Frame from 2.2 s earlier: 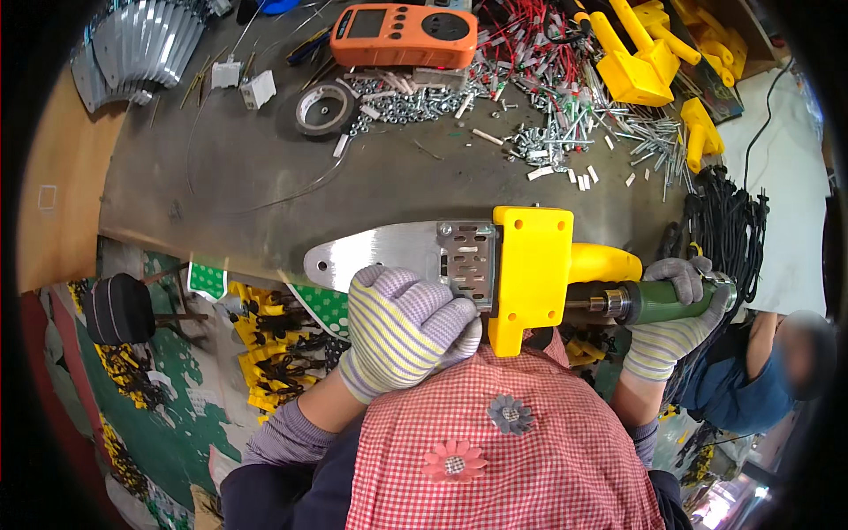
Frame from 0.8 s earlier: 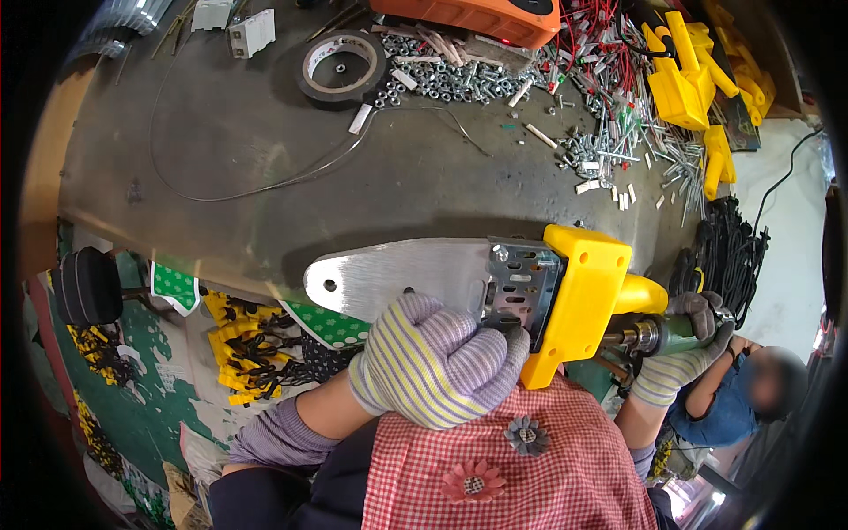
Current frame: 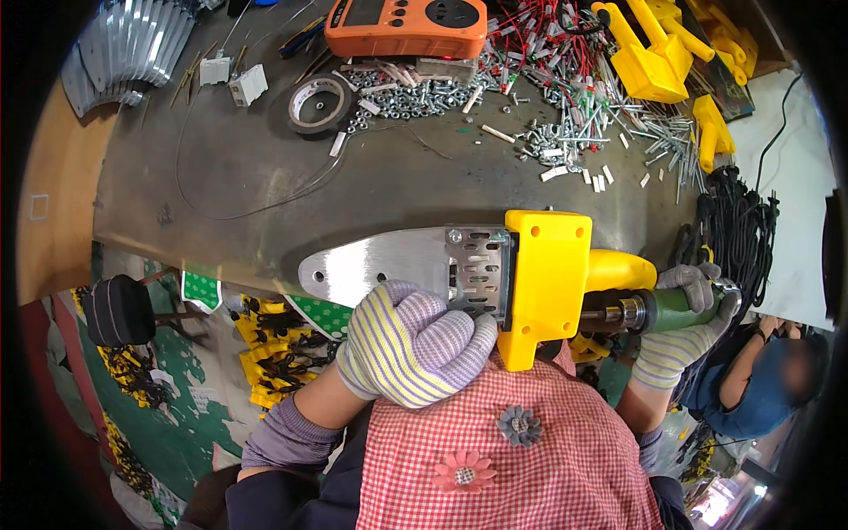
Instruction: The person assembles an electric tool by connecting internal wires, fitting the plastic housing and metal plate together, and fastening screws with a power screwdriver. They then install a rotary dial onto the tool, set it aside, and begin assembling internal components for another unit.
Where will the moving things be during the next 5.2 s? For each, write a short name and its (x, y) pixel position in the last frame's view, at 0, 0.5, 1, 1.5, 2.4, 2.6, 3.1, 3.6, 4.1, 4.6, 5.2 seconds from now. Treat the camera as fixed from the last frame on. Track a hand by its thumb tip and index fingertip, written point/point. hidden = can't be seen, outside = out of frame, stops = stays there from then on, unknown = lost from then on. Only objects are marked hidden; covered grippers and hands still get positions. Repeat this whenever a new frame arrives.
yellow welding tool with metal plate and cord: (510, 278) (503, 279) (508, 278) (513, 284) (506, 278) (505, 280) (503, 281) (508, 282) (524, 269) (389, 241) (388, 235)
green power screwdriver: (662, 309) (662, 309) (663, 308) (669, 308) (666, 306) (666, 308) (664, 310) (668, 316) (699, 309) (702, 222) hidden
left hand: (458, 348)/(487, 331) (437, 345)/(472, 338) (459, 331)/(465, 310) (464, 332)/(465, 312) (465, 333)/(460, 318) (463, 335)/(464, 315) (457, 338)/(468, 317) (454, 330)/(473, 321) (430, 321)/(434, 210) (297, 288)/(306, 209) (307, 291)/(313, 206)
right hand: (736, 296)/(722, 275) (733, 293)/(717, 274) (731, 293)/(716, 275) (732, 290)/(716, 272) (732, 290)/(716, 282) (733, 294)/(715, 286) (732, 297)/(715, 289) (732, 313)/(716, 302) (738, 296)/(717, 258) (684, 232)/(714, 192) (747, 159)/(756, 129)

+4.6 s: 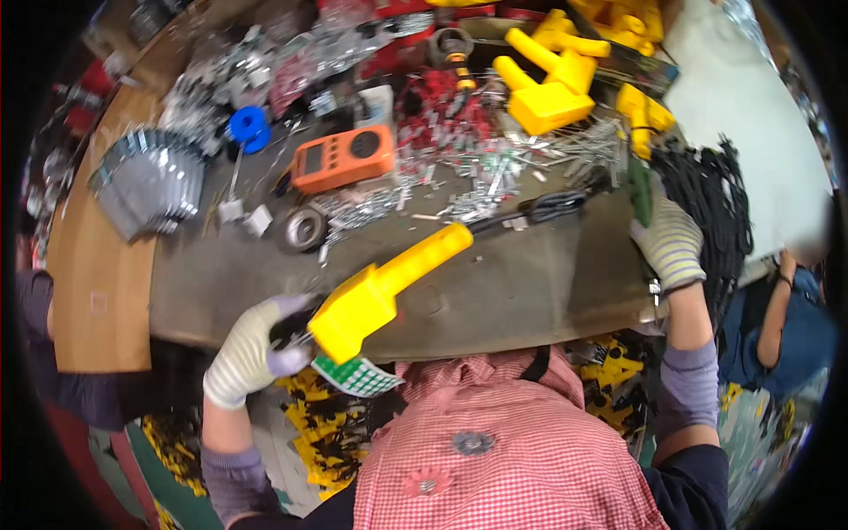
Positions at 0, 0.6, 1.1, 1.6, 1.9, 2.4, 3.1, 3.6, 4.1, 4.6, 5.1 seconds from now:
yellow welding tool with metal plate and cord: (351, 311) (347, 308) (344, 283) (330, 272) (330, 272) (330, 272) (325, 276) (338, 273) (340, 275) (336, 275) (335, 280)
black rotary dial: hidden hidden hidden hidden hidden (239, 163) (313, 251) (348, 256) (350, 264) (340, 262) (341, 269)
left hand: (310, 355)/(308, 304) (315, 355)/(312, 301) (310, 304)/(304, 266) (278, 247)/(271, 229) (226, 170)/(219, 165) (224, 186)/(223, 188) (311, 298)/(297, 283) (331, 296)/(315, 278) (335, 297)/(318, 280) (330, 294)/(315, 276) (323, 294)/(311, 278)
right hand: (638, 222)/(653, 169) (632, 128)/(629, 94) (381, 106)/(361, 108) (359, 121)/(358, 118) (375, 132)/(370, 130) (307, 173)/(281, 142) (328, 245)/(328, 219) (345, 239)/(364, 225) (347, 266)/(359, 248) (379, 271)/(353, 267) (381, 268)/(356, 266)

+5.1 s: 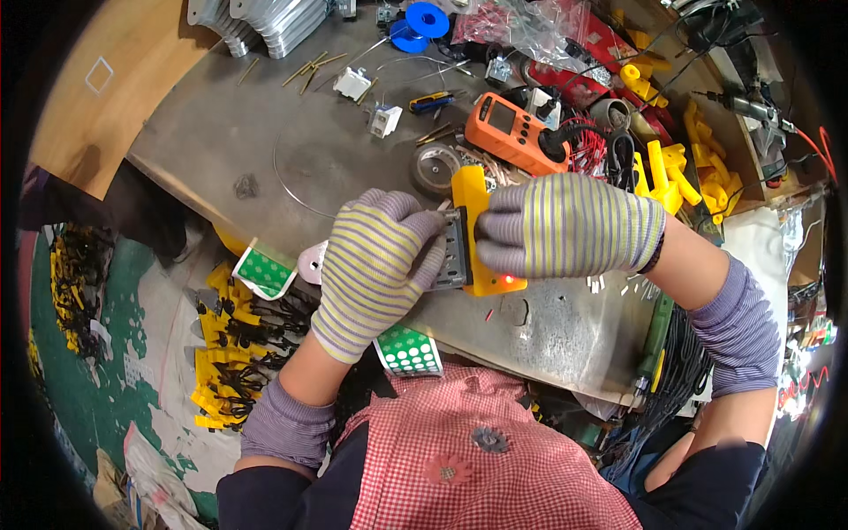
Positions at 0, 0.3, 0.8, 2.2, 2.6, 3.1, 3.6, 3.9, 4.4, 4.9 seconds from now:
yellow welding tool with metal plate and cord: (466, 241) (467, 239) (466, 240) (470, 241) (318, 481) (197, 409) (217, 355) (207, 376) (207, 376) hidden
black rotary dial: (485, 236) (497, 222) (500, 227) (490, 231) (324, 447) (214, 422) hidden hidden hidden hidden
left hand: (433, 243)/(438, 220) (344, 300)/(336, 287) (389, 350)/(391, 339) (431, 293)/(439, 190) (276, 406)/(213, 222) unknown
right hand: (517, 259)/(499, 243) (488, 240)/(516, 219) (414, 356)/(412, 333) (614, 166)/(626, 126) (664, 79)/(624, 17) (338, 360)/(293, 274) (480, 331)/(464, 292) (491, 369)/(470, 336) (503, 387)/(482, 355) (477, 342)/(447, 308)

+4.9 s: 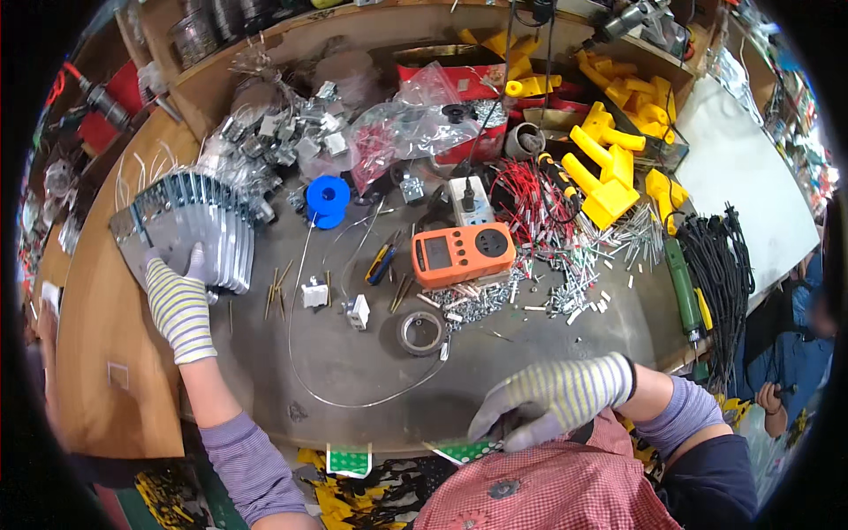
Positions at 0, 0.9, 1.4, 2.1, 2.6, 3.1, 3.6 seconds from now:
metal heating plate with wires: (143, 245) (510, 408) (520, 395) (485, 402) (477, 407) stops
black rectangular spacer: hidden hidden hidden (596, 340) (571, 384) hidden hidden
yellow housing half with dial hole: (533, 85) (533, 85) (533, 85) (533, 85) (533, 85) (533, 85) (579, 87)
left hand: (192, 250)/(158, 249) (485, 441)/(498, 389) (539, 430)/(528, 360) (553, 376)/(554, 366) (562, 418)/(554, 368) (572, 412)/(564, 360) (571, 412)/(560, 353)
right hand: (511, 445)/(479, 432) (469, 157)/(465, 157) (520, 166)/(515, 147) (599, 368)/(608, 359) (579, 406)/(568, 391) (536, 121)/(523, 94) (574, 101)/(580, 92)

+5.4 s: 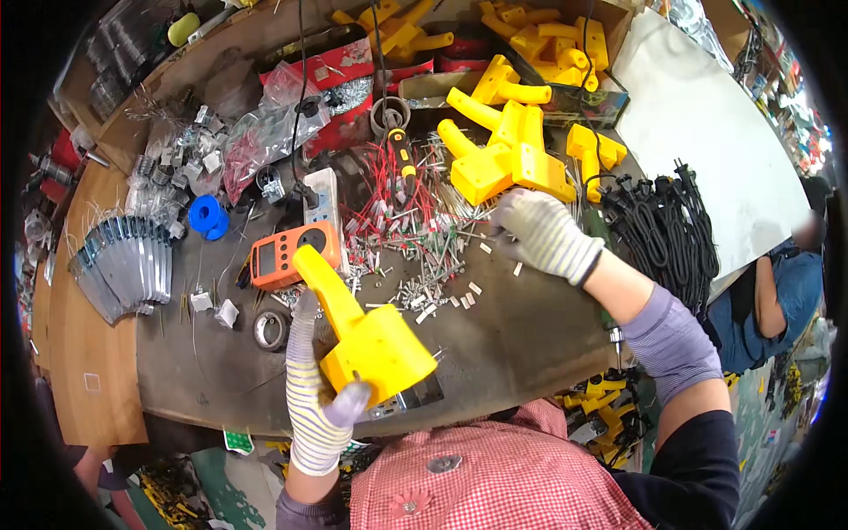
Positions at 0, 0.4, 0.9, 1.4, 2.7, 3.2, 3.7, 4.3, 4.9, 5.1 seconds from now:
green power screwdriver: (596, 232) (596, 232) (596, 232) (596, 232) (596, 232) (596, 232) (596, 232) (596, 232) (608, 257) (591, 272)
metal heating plate with wires: (387, 403) (387, 403) (387, 403) (387, 403) (336, 398) (375, 400) (376, 398) (326, 398) stops
black rectangular spacer: (424, 390) (424, 390) (424, 390) (424, 390) hidden (399, 386) (399, 383) hidden hidden hidden
yellow housing half with dial hole: (367, 338) (373, 320) (386, 319) (390, 317) (505, 353) (451, 364) (432, 366) stops
long silver screws: hidden hidden (395, 336) (511, 347) hidden hidden hidden hidden hidden hidden
left hand: (372, 391)/(302, 296) (369, 367)/(296, 288) (394, 352)/(338, 269) (403, 359)/(337, 281) (442, 416)/(433, 326) (419, 423)/(381, 323) (414, 421)/(381, 324) (435, 426)/(416, 321) (432, 425)/(409, 329) (432, 422)/(416, 325)
right hand: (509, 238)/(513, 229) (494, 222)/(483, 213) (442, 347)/(440, 325) (461, 351)/(438, 323) (552, 366)/(534, 335) (509, 379)/(486, 345) (493, 374)/(463, 342) (465, 384)/(450, 339) (610, 271)/(617, 230) (654, 251)/(598, 214)

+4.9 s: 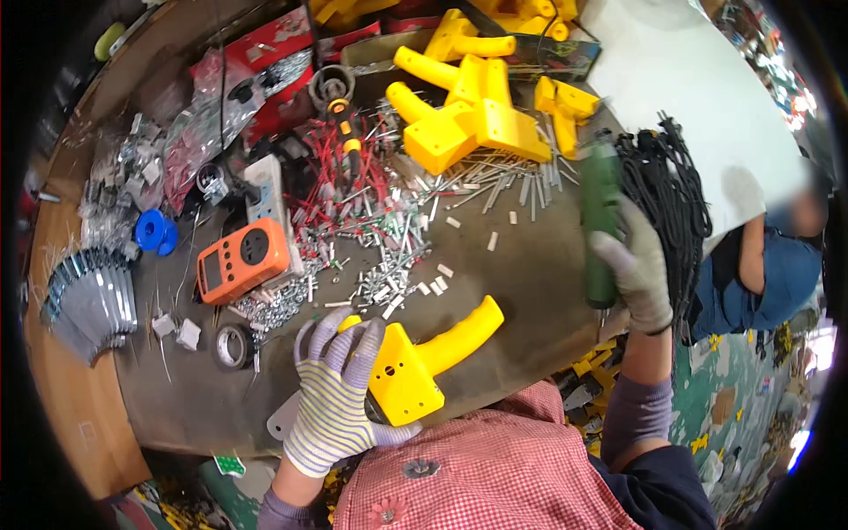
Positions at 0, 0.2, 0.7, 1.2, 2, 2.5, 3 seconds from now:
green power screwdriver: (600, 225) (591, 250) (538, 269) (533, 273) (537, 270) (529, 267) (529, 273)
metal heating plate with wires: (298, 411) (298, 412) (293, 413) (337, 404) (337, 404) (337, 404) (348, 403)
left hand: (418, 425)/(376, 327) (417, 423)/(384, 321) (419, 427)/(386, 327) (344, 361)/(300, 314) (307, 345)/(302, 348) (321, 367)/(307, 357) (348, 376)/(340, 377)
right hand: (601, 238)/(605, 191) (657, 220)/(585, 175) (616, 217)/(560, 216) (606, 223)/(548, 214) (605, 224)/(553, 221) (588, 232)/(531, 228) (587, 236)/(531, 233)

